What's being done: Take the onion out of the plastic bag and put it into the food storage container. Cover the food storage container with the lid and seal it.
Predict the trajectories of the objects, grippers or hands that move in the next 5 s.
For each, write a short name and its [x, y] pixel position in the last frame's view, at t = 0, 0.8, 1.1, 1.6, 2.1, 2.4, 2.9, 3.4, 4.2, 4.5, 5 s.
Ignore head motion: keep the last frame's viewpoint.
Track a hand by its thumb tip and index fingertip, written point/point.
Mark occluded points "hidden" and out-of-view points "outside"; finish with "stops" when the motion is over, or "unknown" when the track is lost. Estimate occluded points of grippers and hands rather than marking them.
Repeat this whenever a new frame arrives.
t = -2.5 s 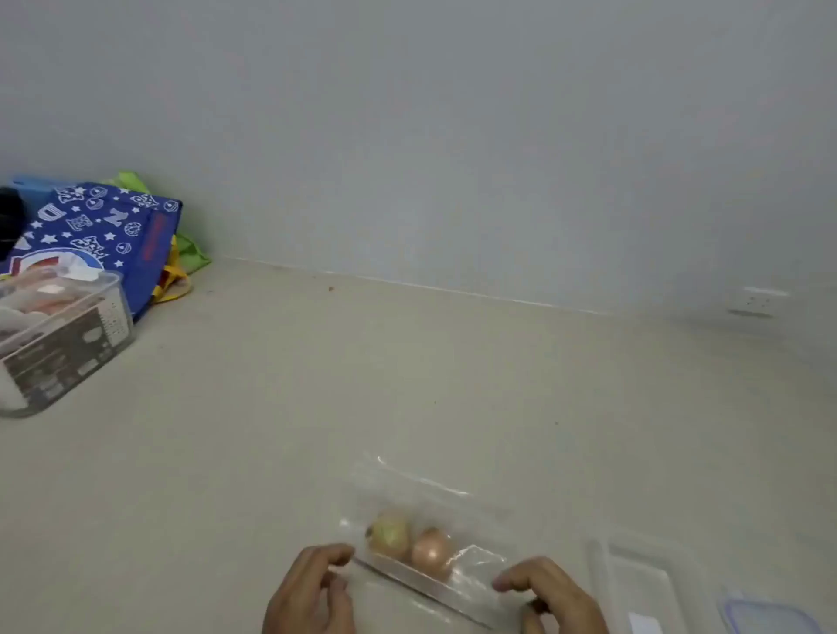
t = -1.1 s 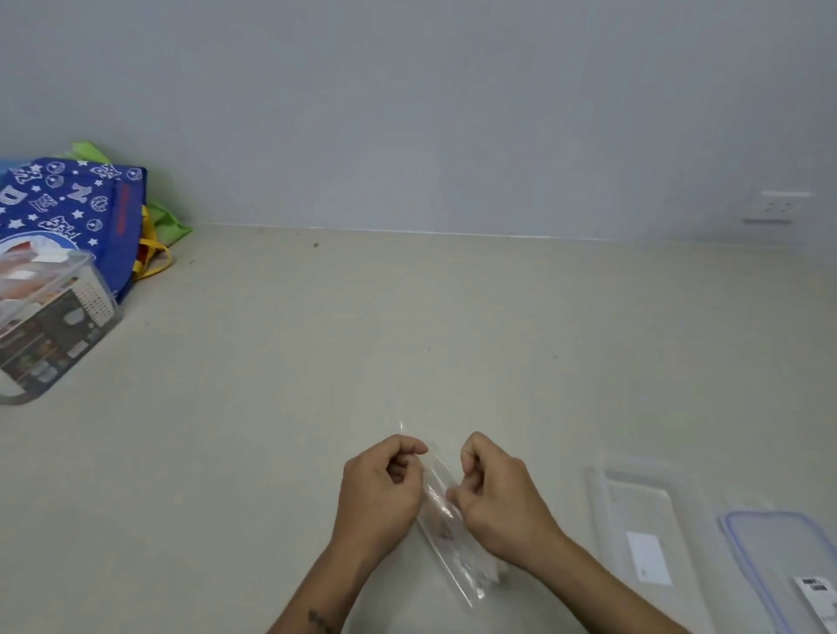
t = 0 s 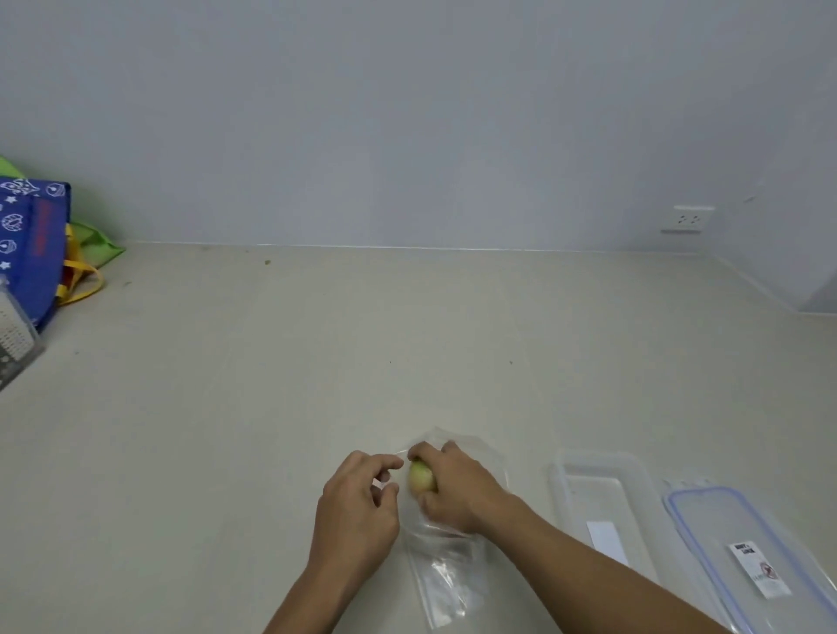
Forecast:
clear plastic bag: [447, 539] [463, 536] [456, 541] [463, 560] [449, 533] [398, 513] [330, 523] stops
yellow-green onion: [421, 477] [597, 490] [596, 487] stops
orange-brown onion: hidden [462, 514] [462, 514] [546, 512] [623, 510] [605, 557] [605, 549] stops
blue-rimmed container lid: [752, 562] [752, 562] [752, 562] [752, 562] [752, 562] [752, 562] [752, 562] outside outside outside outside
left hand: [390, 486]/[410, 466] [416, 476]/[437, 466] [406, 479]/[425, 469] [416, 486]/[437, 477] [399, 473]/[419, 465] [336, 473]/[351, 458] [235, 527]/[252, 506] [547, 459]/[575, 446] [784, 584]/[730, 520] [742, 502]/[746, 462] [581, 509]/[568, 468]
right hand: [423, 493]/[409, 455] [595, 499]/[590, 469] [557, 470]/[556, 424] [456, 532]/[443, 507] [621, 515]/[609, 493] [611, 560]/[608, 549] [613, 555]/[613, 514] [737, 557]/[730, 510] outside/[836, 568] outside [681, 541]/[670, 492]

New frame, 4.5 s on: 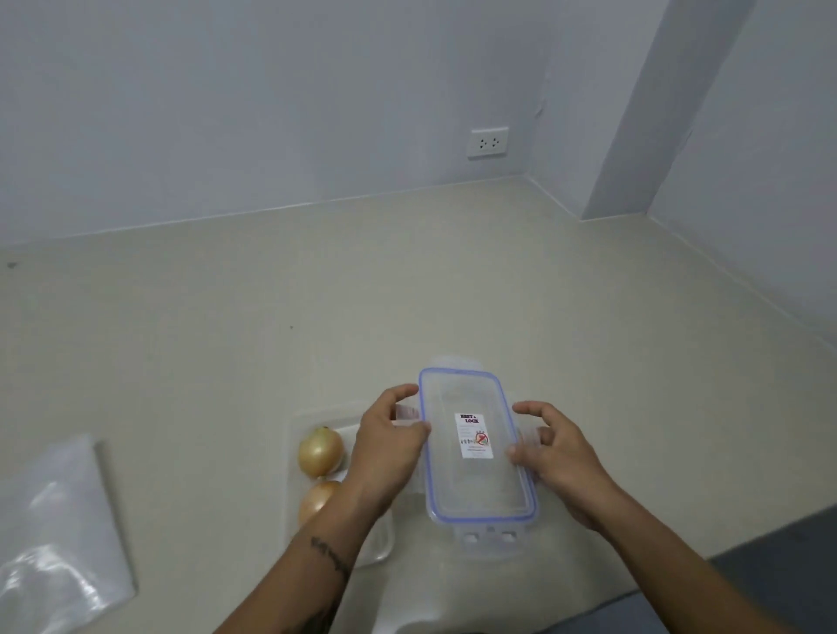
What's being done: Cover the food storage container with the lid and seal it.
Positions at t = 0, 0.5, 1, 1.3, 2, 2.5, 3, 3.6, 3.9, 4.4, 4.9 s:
clear food storage container: [336, 484] [336, 484] [336, 484] [336, 484] [332, 486] [328, 468] [320, 447] [317, 442] [314, 439] [319, 440] [326, 461]
blue-rimmed container lid: [475, 444] [328, 484] [333, 488] [327, 495] [321, 473] [319, 454] [310, 432] [309, 428] [308, 425] [316, 427] [320, 450]
left hand: [423, 426]/[425, 387] [281, 472]/[274, 434] [288, 476]/[281, 439] [283, 483]/[277, 444] [282, 464]/[283, 431] [284, 440]/[276, 416] [277, 462]/[275, 437] [288, 470]/[281, 440] [280, 468]/[294, 444] [276, 450]/[301, 415] [283, 454]/[301, 422]
right hand: [506, 452]/[510, 414] [372, 476]/[369, 432] [381, 480]/[372, 439] [377, 483]/[364, 446] [366, 456]/[359, 441] [368, 438]/[353, 409] [361, 448]/[355, 435] [368, 443]/[353, 422] [358, 442]/[355, 428] [359, 414]/[378, 367] [377, 436]/[389, 396]

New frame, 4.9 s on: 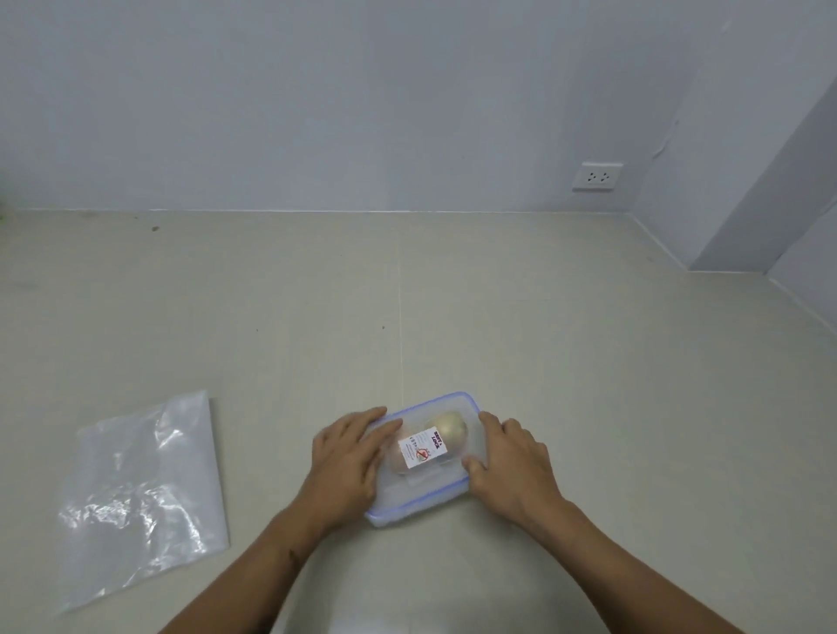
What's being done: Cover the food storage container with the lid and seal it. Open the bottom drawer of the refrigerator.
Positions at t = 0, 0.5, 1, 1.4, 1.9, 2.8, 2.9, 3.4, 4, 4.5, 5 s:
clear food storage container: [424, 467] [412, 465] [410, 462] [396, 492] [380, 512] [403, 488] stops
blue-rimmed container lid: [422, 455] [409, 448] [409, 446] [400, 476] [393, 494] [410, 470] stops
left hand: [378, 449]/[395, 422] [348, 469]/[339, 436] [342, 448]/[337, 435] [319, 476]/[322, 458] [273, 508]/[292, 475] unknown
right hand: [468, 453]/[481, 415] [469, 458]/[476, 451] [467, 452]/[467, 448] [437, 514]/[454, 476] outside/[436, 572] unknown

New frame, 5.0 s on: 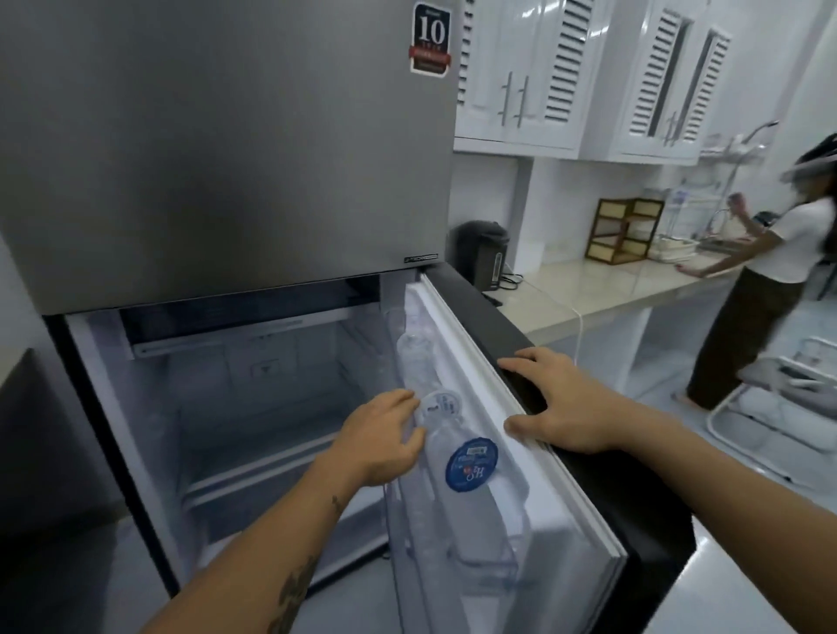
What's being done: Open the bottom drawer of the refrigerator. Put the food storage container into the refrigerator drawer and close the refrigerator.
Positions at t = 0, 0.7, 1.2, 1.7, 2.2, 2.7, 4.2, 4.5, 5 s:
yellow-green onion: outside outside outside outside outside outside [266, 425] [269, 429] hidden
orange-brown onion: outside outside outside outside outside outside [249, 447] [255, 445] [256, 440]
clear food storage container: outside outside outside outside outside outside [242, 445] [246, 445] [249, 447]
blue-rimmed container lid: outside outside outside outside outside outside [240, 435] [246, 435] [247, 435]
steel lower refrigerator door: [510, 503] [574, 504] [518, 459] stops
left hand: [422, 424]/[415, 395] [541, 425]/[540, 393] [307, 454]/[316, 438] outside outside outside [195, 445]/[199, 415] [220, 446]/[206, 428] [228, 458]/[222, 442]
right hand: [503, 425]/[498, 359] [625, 398]/[623, 345] [420, 419]/[405, 399] outside outside outside [248, 455]/[264, 399] [255, 451]/[261, 424] [260, 448]/[260, 429]

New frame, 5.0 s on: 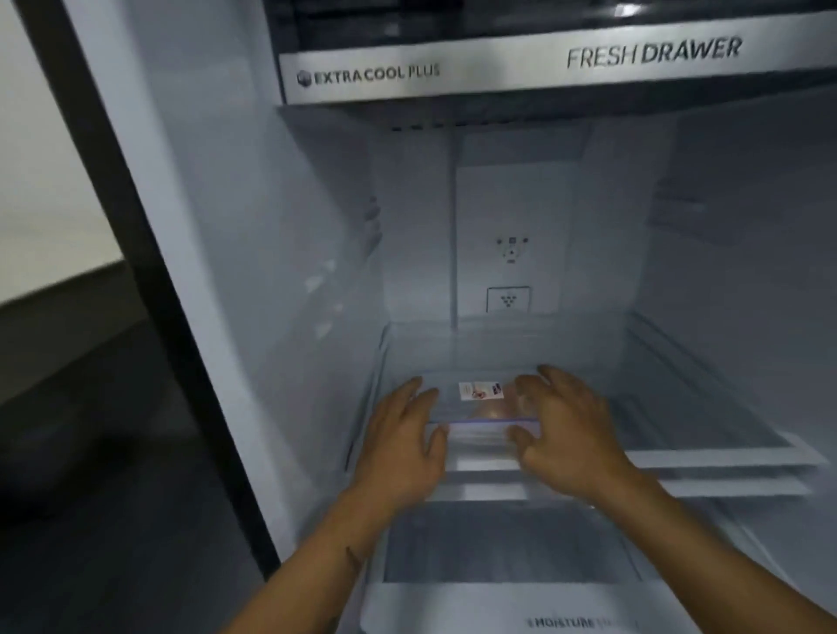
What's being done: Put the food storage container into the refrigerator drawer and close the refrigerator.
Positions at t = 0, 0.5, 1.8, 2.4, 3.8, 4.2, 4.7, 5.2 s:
orange-brown onion: [496, 409] hidden [485, 320] [485, 320] hidden hidden hidden hidden
clear food storage container: [480, 418] [477, 393] [471, 362] [471, 362] [471, 362] hidden hidden hidden
blue-rimmed container lid: [480, 393] [477, 373] [473, 334] [473, 334] [473, 334] hidden hidden hidden
right hand: [509, 430]/[510, 388] [502, 452]/[491, 378] unknown

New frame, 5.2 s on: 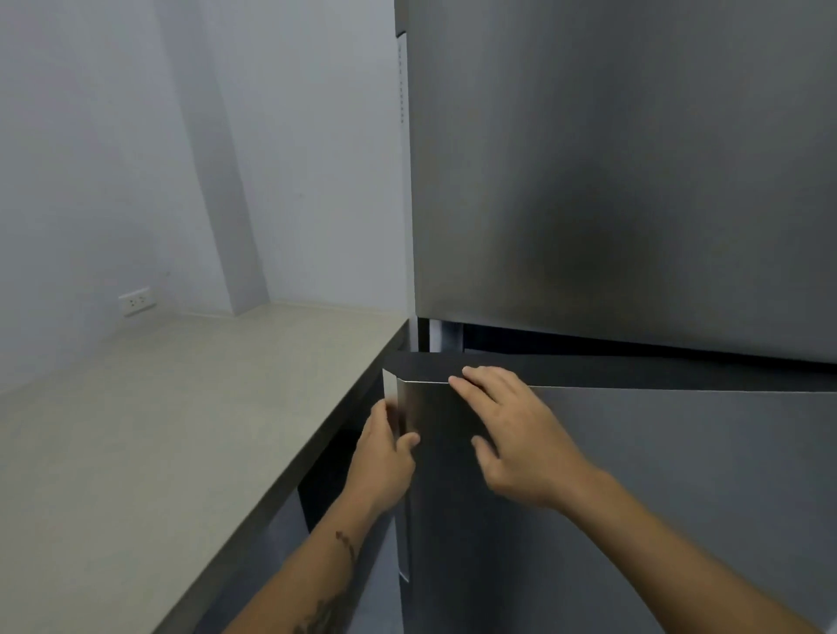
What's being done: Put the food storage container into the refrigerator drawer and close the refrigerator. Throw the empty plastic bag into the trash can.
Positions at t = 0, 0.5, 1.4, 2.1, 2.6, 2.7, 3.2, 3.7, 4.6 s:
steel lower refrigerator door: [615, 516] [601, 476] hidden hidden hidden hidden hidden hidden hidden
left hand: [414, 431]/[410, 408] [426, 385]/[431, 363] outside outside outside outside outside outside outside
right hand: [476, 441]/[456, 376] [503, 424]/[473, 370] outside outside outside outside outside outside outside

